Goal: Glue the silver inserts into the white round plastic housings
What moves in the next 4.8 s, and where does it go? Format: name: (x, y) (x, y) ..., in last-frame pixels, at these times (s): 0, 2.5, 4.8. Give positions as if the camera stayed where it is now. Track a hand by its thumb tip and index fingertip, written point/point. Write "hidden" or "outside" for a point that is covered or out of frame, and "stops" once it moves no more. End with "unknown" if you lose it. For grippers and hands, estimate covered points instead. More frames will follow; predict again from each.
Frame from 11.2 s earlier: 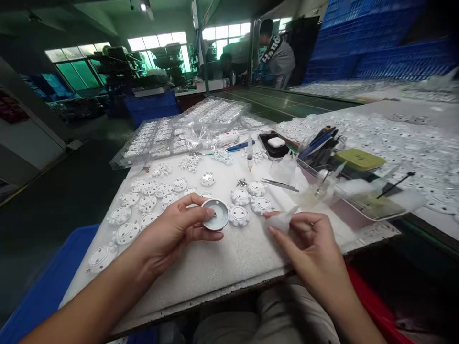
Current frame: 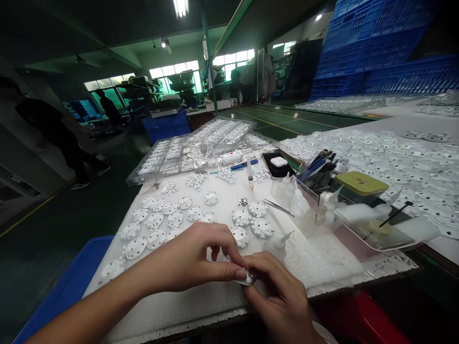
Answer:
white round plastic housing: (242, 275) (216, 236) (224, 261)
translucent glue squeeze bottle: (275, 248) (280, 250) (262, 250)
thin metal applicator rod: (318, 206) hidden (286, 260)
left hand: (249, 283)/(243, 274) (221, 240)/(213, 228) (230, 267)/(225, 249)
right hand: (245, 273)/(239, 264) (280, 241)/(289, 241) (297, 271)/(293, 266)

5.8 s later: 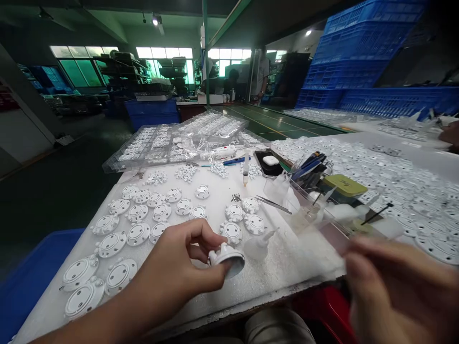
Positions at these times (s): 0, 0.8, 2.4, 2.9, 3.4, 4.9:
white round plastic housing: (227, 260) (226, 282) (235, 280) hidden hidden (215, 262)
small silver insert: hidden hidden hidden hidden (163, 176) (207, 252)
left hand: (232, 270)/(216, 255) (236, 327)/(249, 254) (231, 318)/(264, 260) (164, 180)/(163, 178) (169, 174)/(167, 175) (206, 261)/(215, 250)
right hand: (336, 250)/(348, 236) (244, 280)/(246, 268) unknown

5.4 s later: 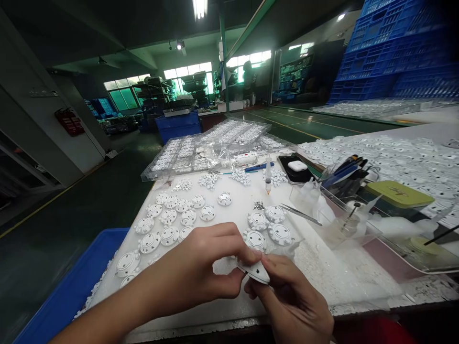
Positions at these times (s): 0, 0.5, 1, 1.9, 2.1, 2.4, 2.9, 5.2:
white round plastic housing: (255, 270) (251, 263) (237, 243) (231, 237) (233, 241) (234, 243) (233, 240) (235, 250)
translucent glue squeeze bottle: (285, 253) (285, 253) (304, 253) (293, 264) (291, 267) (290, 267) (317, 283) (290, 258)
left hand: (241, 273)/(258, 271) (239, 256)/(255, 260) (233, 244)/(233, 235) (230, 234)/(230, 227) (231, 239)/(231, 229) (232, 240)/(233, 230) (232, 237)/(234, 231) (234, 247)/(238, 244)
right hand: (254, 276)/(257, 262) (280, 278)/(297, 262) (288, 258)/(293, 242) unknown

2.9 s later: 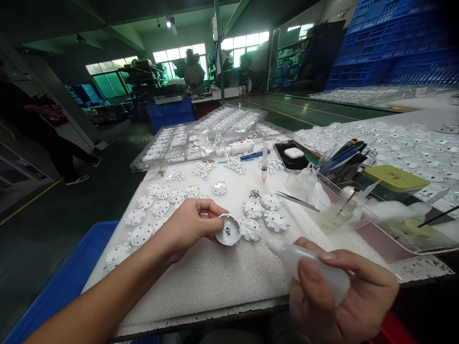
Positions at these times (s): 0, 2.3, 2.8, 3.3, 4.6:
white round plastic housing: (228, 229) (230, 240) (229, 242) (254, 263) (249, 259)
translucent glue squeeze bottle: (314, 269) (286, 244) stops
left hand: (228, 226)/(229, 220) (229, 236)/(234, 234) (232, 238)/(236, 236) (238, 253)/(247, 239) (210, 175)/(208, 174)

